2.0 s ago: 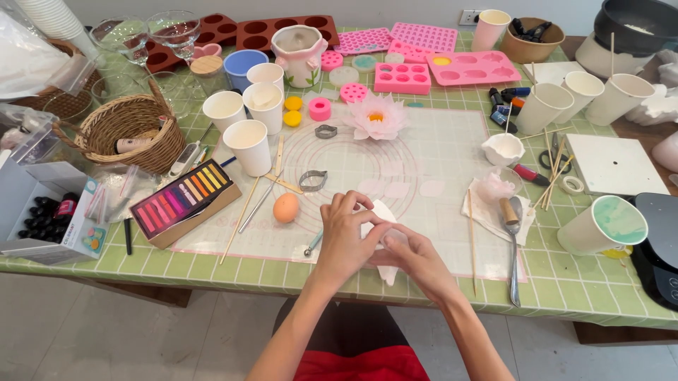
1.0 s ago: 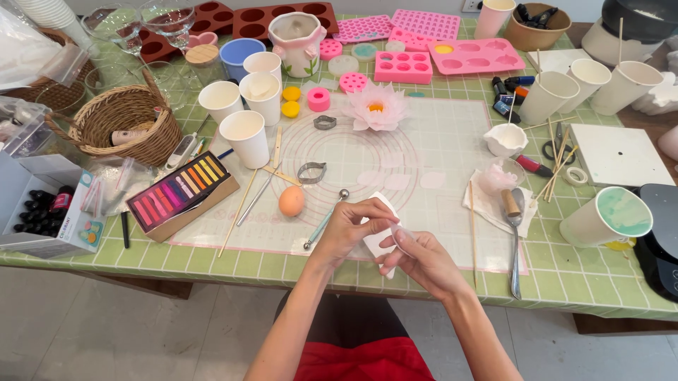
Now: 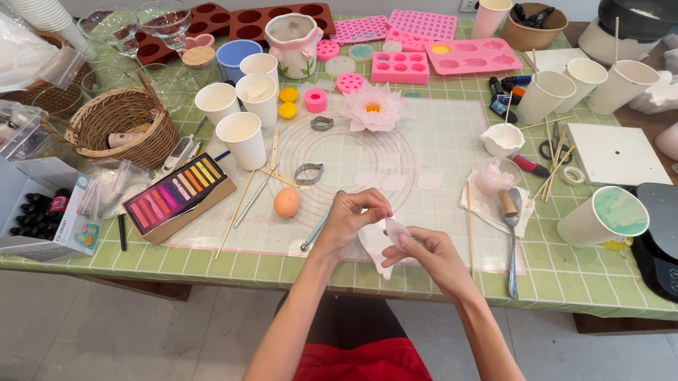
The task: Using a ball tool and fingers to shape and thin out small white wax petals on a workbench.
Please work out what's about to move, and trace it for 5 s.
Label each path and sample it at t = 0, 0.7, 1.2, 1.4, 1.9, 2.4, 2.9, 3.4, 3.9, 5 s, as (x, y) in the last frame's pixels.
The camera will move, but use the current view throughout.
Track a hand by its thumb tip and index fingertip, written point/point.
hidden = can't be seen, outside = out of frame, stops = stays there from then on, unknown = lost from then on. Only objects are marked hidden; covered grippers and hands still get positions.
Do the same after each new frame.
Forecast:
thin pale wax petal: (396, 229) (404, 224) (411, 227) (413, 226) (410, 219) (422, 200) (444, 149) stops
left hand: (388, 214)/(388, 215) (403, 211)/(405, 205) (408, 208)/(411, 203) (406, 207)/(408, 203) (407, 208)/(406, 202) (419, 188)/(418, 186) (443, 138)/(440, 139) (431, 126)/(435, 123) (365, 167)/(375, 165) (375, 177)/(377, 175)
right hand: (401, 238)/(387, 236) (407, 226)/(407, 214) (417, 217)/(413, 211) (419, 216)/(416, 210) (413, 224)/(406, 218) (424, 215)/(418, 205) (421, 224)/(417, 218) (413, 227)/(411, 223) (415, 225)/(413, 224) (393, 252)/(399, 224)

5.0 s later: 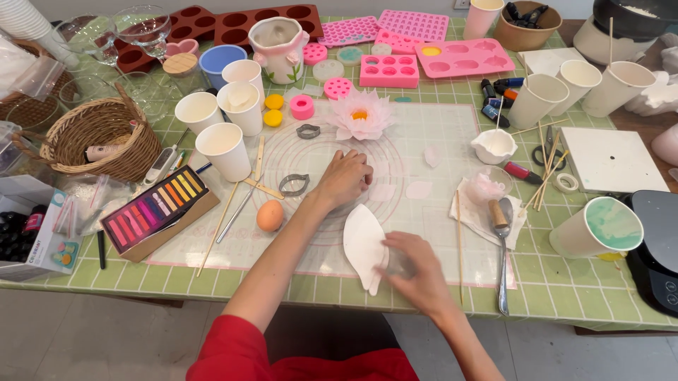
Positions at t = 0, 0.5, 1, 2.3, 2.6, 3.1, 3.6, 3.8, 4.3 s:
white petal veiner, top half: (363, 244) (366, 242) (389, 198) (388, 215) (377, 220) (372, 223) (371, 239) stops
left hand: (363, 188)/(365, 186) (356, 182)/(356, 179) (367, 238)/(368, 236) (362, 246)/(366, 239) (375, 281)/(376, 251) (375, 289)/(373, 254) (351, 260)/(349, 236) (350, 260)/(354, 244) (348, 263)/(352, 251)
right hand: (379, 270)/(385, 241) (376, 269)/(369, 258) (420, 179)/(407, 189) (408, 210)/(401, 216) (402, 227)/(395, 231) (401, 233)/(392, 235) (384, 265)/(382, 253) (377, 280)/(375, 264) (372, 291)/(372, 270)

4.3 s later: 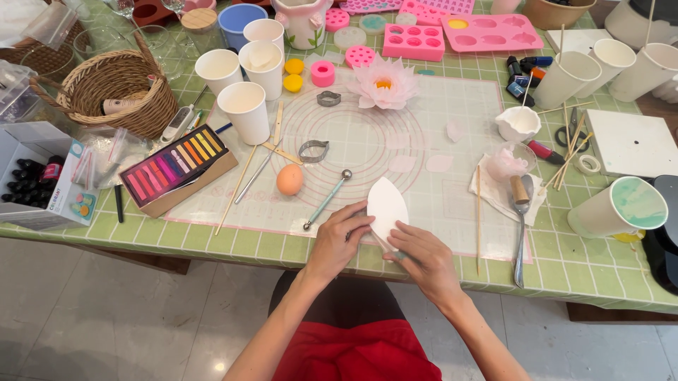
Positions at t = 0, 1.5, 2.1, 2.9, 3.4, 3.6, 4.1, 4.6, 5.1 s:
white petal veiner, bottom half: (382, 243) hidden hidden hidden hidden hidden hidden (396, 243) (395, 237)
left hand: (368, 228)/(372, 217) (389, 260)/(386, 253) (383, 250)/(390, 247) (391, 244)/(392, 235) (388, 240)/(392, 237) (389, 241)/(390, 235) (385, 241)/(390, 233) (386, 240)/(385, 237) (385, 237)/(386, 228)
right hand: (390, 257)/(392, 236) (401, 262)/(394, 238) (402, 258)/(397, 235) (404, 248)/(401, 234) (402, 251)/(398, 233) (403, 248)/(398, 234) (404, 244)/(399, 232) (410, 248)/(401, 227) (410, 243)/(401, 225)

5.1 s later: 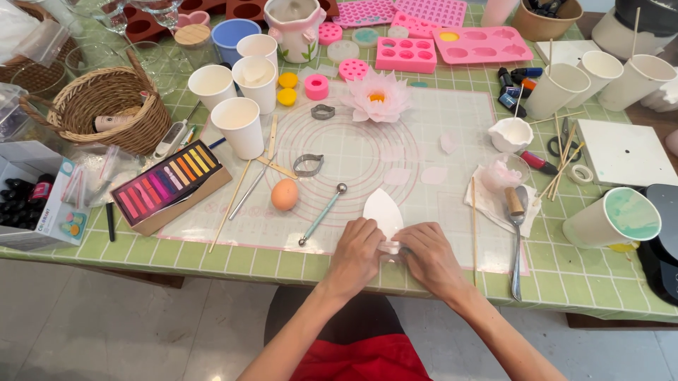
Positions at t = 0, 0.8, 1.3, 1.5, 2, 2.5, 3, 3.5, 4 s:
white petal veiner, bottom half: (390, 251) (391, 245) (391, 241) (391, 243) (392, 237) (393, 230) stops
left hand: (380, 251)/(381, 242) (385, 253)/(386, 230) (378, 238)/(381, 233) (385, 246)/(383, 232) (379, 238)/(385, 228) (370, 233)/(384, 220) (375, 227)/(387, 217) stops
right hand: (405, 256)/(396, 239) (409, 245)/(396, 233) (402, 249)/(393, 224) (406, 242)/(393, 225) (404, 244)/(391, 221) (410, 233)/(393, 219) (406, 232)/(388, 217) (411, 231)/(391, 218) (403, 235)/(389, 220)

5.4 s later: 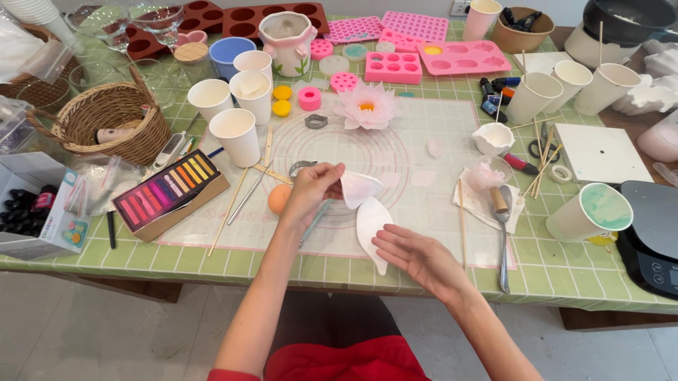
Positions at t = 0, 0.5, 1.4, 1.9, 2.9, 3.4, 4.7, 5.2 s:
ball tool with teal handle: (317, 219) (317, 219) (317, 219) (317, 219) (317, 219) (331, 206) (379, 228) (371, 238)
white petal veiner, top half: (360, 187) (373, 203) (384, 213) (372, 216) stops
thin pale wax petal: (360, 190) (369, 204) (386, 226) (442, 224) (421, 239) (417, 236) stops
left hand: (341, 166)/(345, 179) (360, 185)/(359, 197) (390, 210)/(382, 220) (393, 233)/(402, 213) (365, 196)/(360, 181) (323, 216)/(316, 218) (379, 231)/(367, 235) (376, 241)/(365, 242)
right hand: (403, 235)/(385, 227) (396, 229)/(377, 226) (398, 241)/(392, 231) (454, 245)/(441, 225) (463, 207)/(405, 188) (459, 205)/(399, 193) (458, 204)/(396, 199) (461, 204)/(405, 191)

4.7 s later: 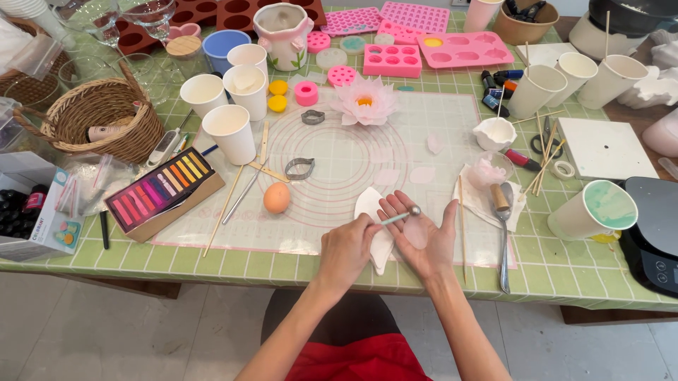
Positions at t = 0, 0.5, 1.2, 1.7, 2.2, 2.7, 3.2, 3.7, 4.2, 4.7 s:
ball tool with teal handle: (379, 224) (372, 235) (409, 222) (419, 225) (387, 242) (382, 237) (387, 232) (385, 238) (387, 245) (401, 241)
thin pale wax petal: (417, 231) (418, 231) (415, 232) (423, 248) (424, 241) (423, 239) (427, 236) (428, 235) (428, 236) (433, 238)
left hand: (380, 227)/(367, 232) (377, 238)/(366, 238) (407, 223)/(406, 215) (427, 237)/(420, 224) (393, 246)/(382, 249) (391, 242)/(372, 238) (395, 244)/(378, 236) (387, 240)/(379, 246) (388, 248)/(384, 249) (399, 244)/(391, 245)
right hand: (461, 200)/(397, 195) (463, 200)/(406, 186) (463, 199)/(392, 185) (473, 204)/(402, 183) (481, 205)/(410, 181) (480, 203)/(407, 185) (484, 205)/(416, 180) (492, 208)/(421, 179) (494, 206)/(432, 173) (492, 207)/(430, 173)

